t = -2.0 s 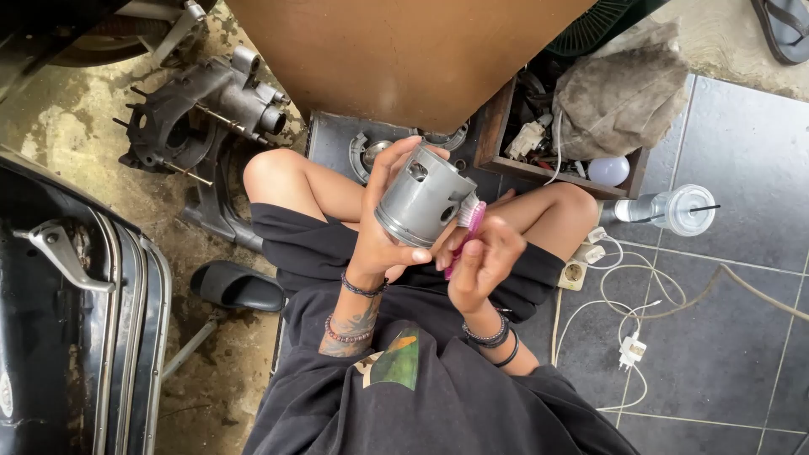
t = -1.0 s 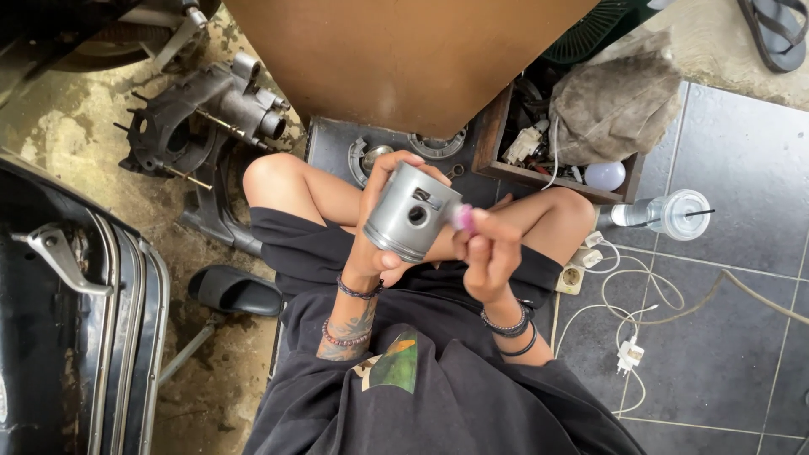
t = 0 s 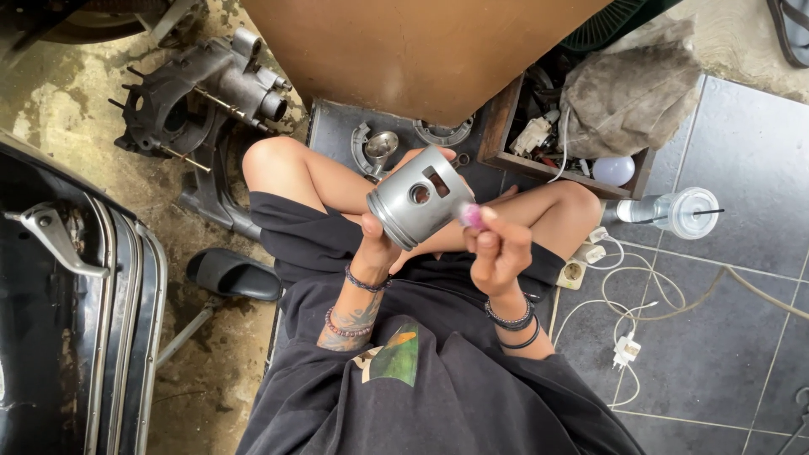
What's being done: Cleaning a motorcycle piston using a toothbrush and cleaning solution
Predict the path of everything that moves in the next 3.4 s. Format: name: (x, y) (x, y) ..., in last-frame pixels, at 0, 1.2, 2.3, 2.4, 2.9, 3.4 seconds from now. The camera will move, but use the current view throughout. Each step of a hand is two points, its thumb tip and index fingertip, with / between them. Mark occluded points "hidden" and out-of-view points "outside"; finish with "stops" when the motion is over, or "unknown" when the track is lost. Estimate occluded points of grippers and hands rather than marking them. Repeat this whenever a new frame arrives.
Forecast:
silver metal piston: (420, 198) (414, 189) (439, 196) (441, 197) (444, 196) (441, 186)
pink toothbrush: (478, 221) (466, 230) (473, 242) (492, 220) (507, 221) (525, 208)
left hand: (368, 225)/(447, 154) (427, 254)/(406, 119) (457, 254)/(425, 132) (465, 253)/(431, 129) (412, 214)/(409, 129) (421, 209)/(391, 130)
right hand: (482, 233)/(480, 211) (470, 237)/(464, 217) (475, 245)/(468, 228) (499, 231)/(490, 204) (497, 233)/(486, 219) (508, 226)/(491, 211)

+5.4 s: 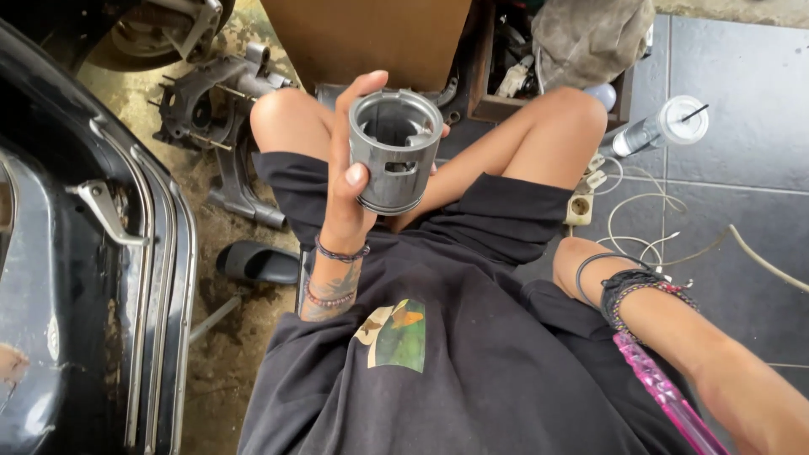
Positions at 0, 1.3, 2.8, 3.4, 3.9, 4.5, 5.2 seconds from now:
silver metal piston: (393, 149) (509, 109) (464, 196) (468, 205) (462, 202) (464, 206) (466, 211)
pink toothbrush: (670, 398) (670, 106) (626, 159) (618, 170) (595, 179) (609, 185) (608, 199)
left hand: (366, 168)/(382, 73) (514, 169)/(521, 50) (445, 198)/(498, 128) (445, 198)/(491, 139) (439, 197)/(485, 137) (438, 201)/(487, 139) (440, 213)/(489, 146)
right hand: outside (731, 44)/(712, 24) (627, 162)/(595, 170) (633, 166)/(617, 155) (604, 172)/(590, 173) (629, 182)/(600, 187) (641, 192)/(609, 198)

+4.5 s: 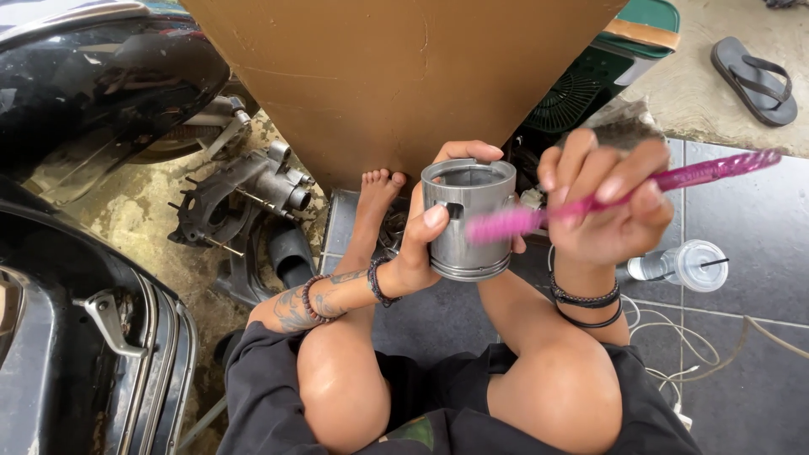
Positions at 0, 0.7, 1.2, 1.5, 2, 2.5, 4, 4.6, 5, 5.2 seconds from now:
silver metal piston: (469, 217) (471, 222) (477, 214) (486, 201) (490, 202) (486, 204) (484, 198) (486, 209) (487, 214) (490, 217)
pink toothbrush: (623, 193) (623, 209) (637, 164) (668, 175) (647, 214) (636, 255) (629, 280) (629, 290) (637, 301) (637, 296)
left hand: (442, 212)/(492, 149) (443, 224)/(495, 156) (451, 217)/(502, 148) (495, 249)/(504, 149) (509, 233)/(504, 155) (509, 229)/(501, 155) (511, 222)/(499, 158) (515, 232)/(503, 167) (518, 240)/(508, 173) (519, 244)/(510, 175)
right hand: (645, 189)/(614, 195) (659, 200)/(625, 208) (699, 164)/(635, 165) (742, 176)/(666, 174) (587, 231)/(580, 210) (544, 250)/(543, 210) (581, 277)/(615, 253) (565, 286)/(570, 249) (604, 320)/(607, 266) (571, 298)/(566, 255)

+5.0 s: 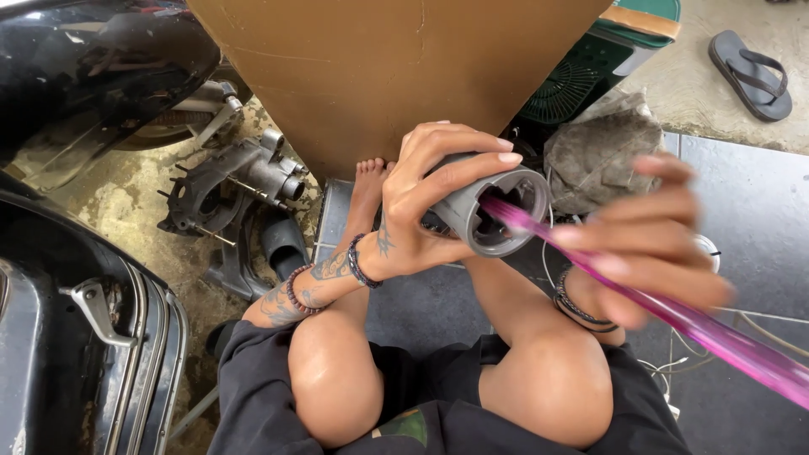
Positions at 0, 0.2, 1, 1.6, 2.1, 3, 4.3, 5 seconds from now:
silver metal piston: (490, 205) (493, 208) (497, 220) (495, 246) (497, 237) (496, 235) (500, 239) (496, 243)
pink toothbrush: (645, 297) (645, 291) (651, 297) (646, 301) (644, 292) (645, 224) (689, 288) (686, 275)
left hand: (521, 232)/(513, 162) (522, 237)/(516, 165) (529, 244)/(524, 176) (511, 287)/(526, 190) (510, 278)/(529, 186) (508, 285)/(525, 189) (510, 290)/(539, 189) (506, 294)/(542, 201)
right hand: (610, 316)/(614, 260) (576, 293)/(572, 248) (668, 343)/(641, 273) (602, 311)/(573, 277) (569, 291)/(592, 244) (562, 237)/(585, 194) (662, 301)/(743, 281) (616, 293)/(645, 268)

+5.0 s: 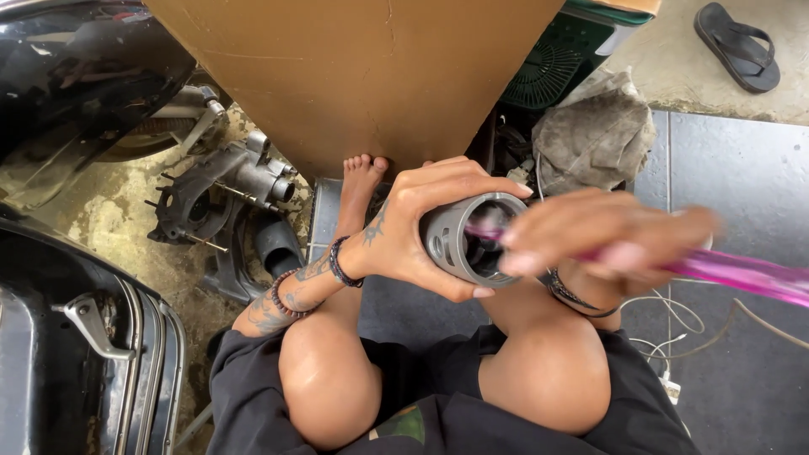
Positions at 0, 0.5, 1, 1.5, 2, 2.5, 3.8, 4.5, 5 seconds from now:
silver metal piston: (475, 238) (470, 221) (472, 256) (470, 246) (471, 223) (469, 223) (475, 223) (453, 198) (453, 194)
pink toothbrush: (657, 260) (637, 272) (642, 264) (635, 258) (622, 251) (621, 251) (623, 294) (622, 308) (618, 296)
left hand: (489, 288)/(518, 194) (473, 278)/(510, 169) (457, 304)/(518, 223) (484, 304)/(515, 211) (505, 264)/(502, 170) (506, 258)/(502, 171) (504, 229)/(499, 168) (481, 204)/(487, 169) (480, 201)/(488, 163)
right hand: (591, 282)/(618, 255) (605, 280)/(630, 257) (589, 275)/(615, 248) (593, 266)/(632, 241) (578, 268)/(656, 240) (553, 254)/(620, 229) (538, 276)/(609, 262) (558, 305)/(580, 274) (552, 304)/(580, 259)

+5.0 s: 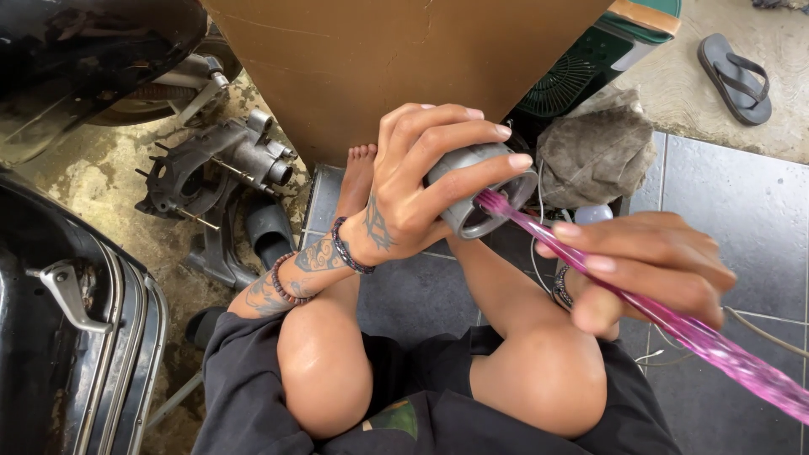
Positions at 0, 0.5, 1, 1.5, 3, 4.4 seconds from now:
silver metal piston: (482, 188) (482, 190) (475, 183) (472, 172) (474, 208) (471, 202)
pink toothbrush: (645, 303) (632, 304) (590, 272) (570, 276) (621, 291) (612, 322)
left hand: (507, 198)/(523, 160) (509, 200)/(520, 160) (503, 200)/(515, 150) (487, 191)/(514, 135) (496, 216)/(504, 164) (494, 197)/(506, 160)
right hand: (575, 307)/(607, 264) (575, 329)/(586, 268) (522, 260)/(545, 242) (495, 248)/(520, 240) (550, 284)/(532, 255) (550, 308)/(536, 284)

